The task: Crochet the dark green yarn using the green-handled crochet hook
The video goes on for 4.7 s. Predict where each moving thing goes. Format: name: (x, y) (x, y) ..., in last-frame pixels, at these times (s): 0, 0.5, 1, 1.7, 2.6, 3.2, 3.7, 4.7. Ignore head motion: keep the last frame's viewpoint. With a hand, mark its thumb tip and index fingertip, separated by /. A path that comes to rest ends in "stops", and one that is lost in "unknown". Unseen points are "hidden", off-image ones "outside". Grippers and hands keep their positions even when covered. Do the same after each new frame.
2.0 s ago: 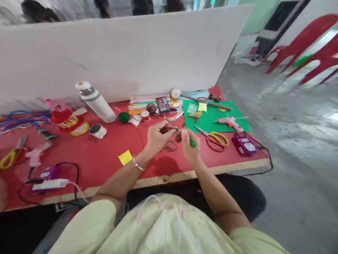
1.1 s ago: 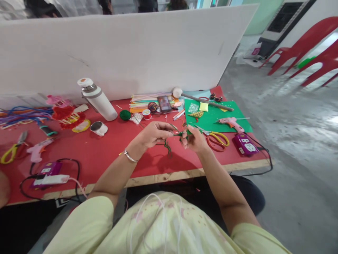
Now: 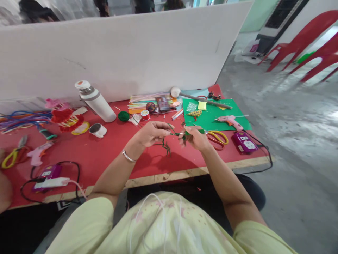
green-handled crochet hook: (194, 132) (196, 133) (196, 134) (198, 136) (198, 140) (199, 140) (200, 140) (194, 144)
right hand: (185, 127)/(181, 136) (186, 128)/(181, 136) (184, 129)/(179, 138) (187, 129)/(181, 137) (185, 131)/(180, 140) (186, 133)/(180, 140) (188, 133)/(182, 140) (183, 137)/(183, 144)

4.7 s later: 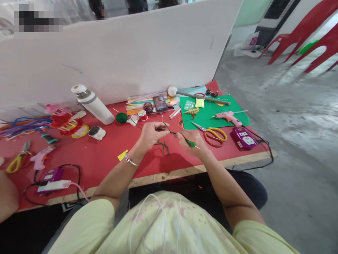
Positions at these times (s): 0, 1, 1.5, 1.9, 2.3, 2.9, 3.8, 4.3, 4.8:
green-handled crochet hook: (189, 143) (189, 139) (185, 136) (176, 144) (181, 144) (185, 146) (185, 145) (187, 147) (187, 149)
dark green crocheted yarn strip: (172, 133) (165, 136) (167, 131) (167, 131) (163, 134) (162, 140) (163, 142) (164, 143) (171, 141)
left hand: (170, 132)/(170, 127) (160, 136)/(163, 133) (167, 131)/(169, 123) (168, 128)/(167, 122) (160, 134)/(163, 127) (159, 136)/(163, 132) (164, 137)/(169, 132) (163, 138)/(168, 134) (168, 137)/(173, 132)
right hand: (178, 135)/(179, 142) (175, 136)/(171, 141) (178, 127)/(171, 135) (170, 134)/(168, 135) (172, 144)/(167, 141) (172, 144)/(168, 140) (174, 142)/(172, 142) (174, 146)/(173, 142) (176, 146)/(174, 142)

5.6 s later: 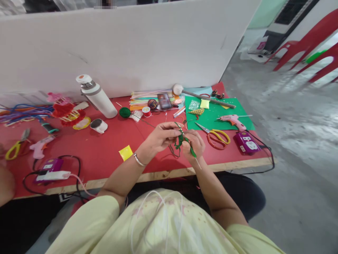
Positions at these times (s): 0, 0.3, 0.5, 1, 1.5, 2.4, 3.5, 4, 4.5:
green-handled crochet hook: (191, 148) (194, 147) (196, 146) (199, 149) (201, 142) (162, 138) (173, 126) (182, 120) (193, 138)
dark green crocheted yarn strip: (180, 140) (175, 140) (176, 139) (176, 141) (182, 141) (154, 141) (165, 132) (178, 122) (175, 135)
left hand: (182, 133)/(181, 128) (177, 133)/(179, 128) (178, 133)/(180, 128) (178, 136)/(182, 131) (185, 135)/(187, 129) (154, 136)/(154, 138) (162, 129)/(160, 129) (175, 118)/(174, 120) (169, 131)/(170, 124)
right hand: (182, 143)/(181, 138) (182, 145)/(181, 139) (184, 143)/(183, 139) (187, 145)/(186, 143) (194, 133)/(185, 141) (158, 130)/(161, 140) (168, 135)/(169, 132) (183, 115)/(183, 127) (183, 132)/(178, 140)

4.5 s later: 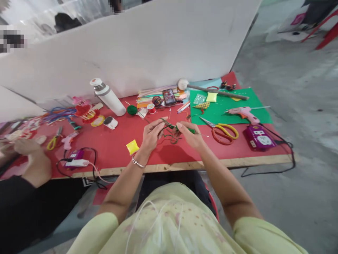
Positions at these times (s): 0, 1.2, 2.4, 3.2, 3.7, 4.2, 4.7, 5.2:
green-handled crochet hook: (188, 130) (179, 110) (179, 119) (174, 131) (169, 121) (174, 122) (174, 125) (173, 128)
dark green crocheted yarn strip: (171, 128) (164, 117) (163, 119) (156, 125) (156, 125) (160, 124) stops
left hand: (165, 124)/(167, 118) (161, 118)/(163, 114) (163, 118)/(162, 116) (152, 127)/(155, 123) (154, 125)/(158, 121) (158, 123)/(159, 117) (158, 123)/(159, 117) (161, 123)/(159, 115)
right hand: (177, 124)/(174, 132) (168, 108)/(170, 117) (167, 117)/(174, 125) (162, 130)/(159, 129) (163, 115)/(162, 126) (167, 115)/(165, 125) (167, 118)/(164, 126) (162, 125)/(163, 129)

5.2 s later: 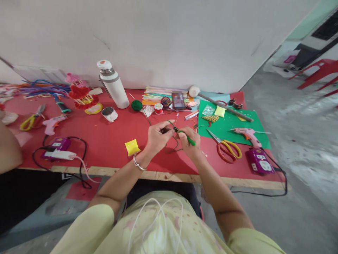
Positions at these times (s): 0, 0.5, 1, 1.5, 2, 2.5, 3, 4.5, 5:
green-handled crochet hook: (189, 139) (190, 143) (192, 146) (199, 140) (193, 148) (199, 148) (196, 149) (201, 141) (201, 138)
dark green crocheted yarn strip: (175, 131) (174, 133) (174, 135) (178, 140) (182, 134) (181, 137) (180, 139) (182, 139) (183, 138)
left hand: (176, 132)/(175, 122) (171, 135)/(176, 129) (171, 136)/(175, 131) (175, 139)/(180, 134) (182, 135)/(183, 128) (180, 137)/(183, 128) (178, 139)/(181, 134) (188, 138)/(188, 130) (184, 137)/(183, 134)
right hand: (178, 134)/(176, 137) (180, 144)/(175, 137) (180, 143)/(177, 139) (190, 135)/(182, 143) (190, 140)/(183, 140) (193, 145)/(183, 144) (187, 149)/(182, 141) (196, 135)/(185, 141) (191, 129)/(186, 140)

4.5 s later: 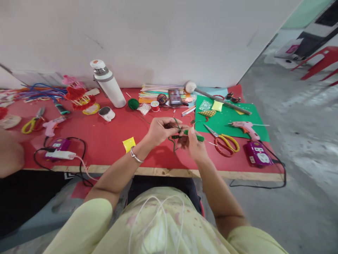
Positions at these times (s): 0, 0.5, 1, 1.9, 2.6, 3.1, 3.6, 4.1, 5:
green-handled crochet hook: (194, 135) (194, 132) (180, 120) (168, 117) (169, 118) (170, 118) (173, 124) (173, 124) (188, 129)
dark green crocheted yarn strip: (176, 134) (177, 133) (176, 125) (170, 121) (170, 121) (170, 122) (168, 127) (167, 125) (172, 126)
left hand: (181, 132)/(181, 125) (177, 132)/(176, 129) (170, 122)/(166, 123) (162, 120)/(159, 121) (162, 121)/(160, 122) (163, 121)/(160, 122) (166, 123)/(164, 125) (164, 123)/(163, 117) (166, 126)/(167, 117)
right hand: (189, 129)/(179, 136) (183, 123)/(180, 135) (181, 127)/(179, 126) (179, 120)/(178, 118) (178, 122)/(178, 117) (177, 124)/(177, 118) (175, 120)/(172, 125) (174, 120)/(171, 129) (183, 124)/(175, 130)

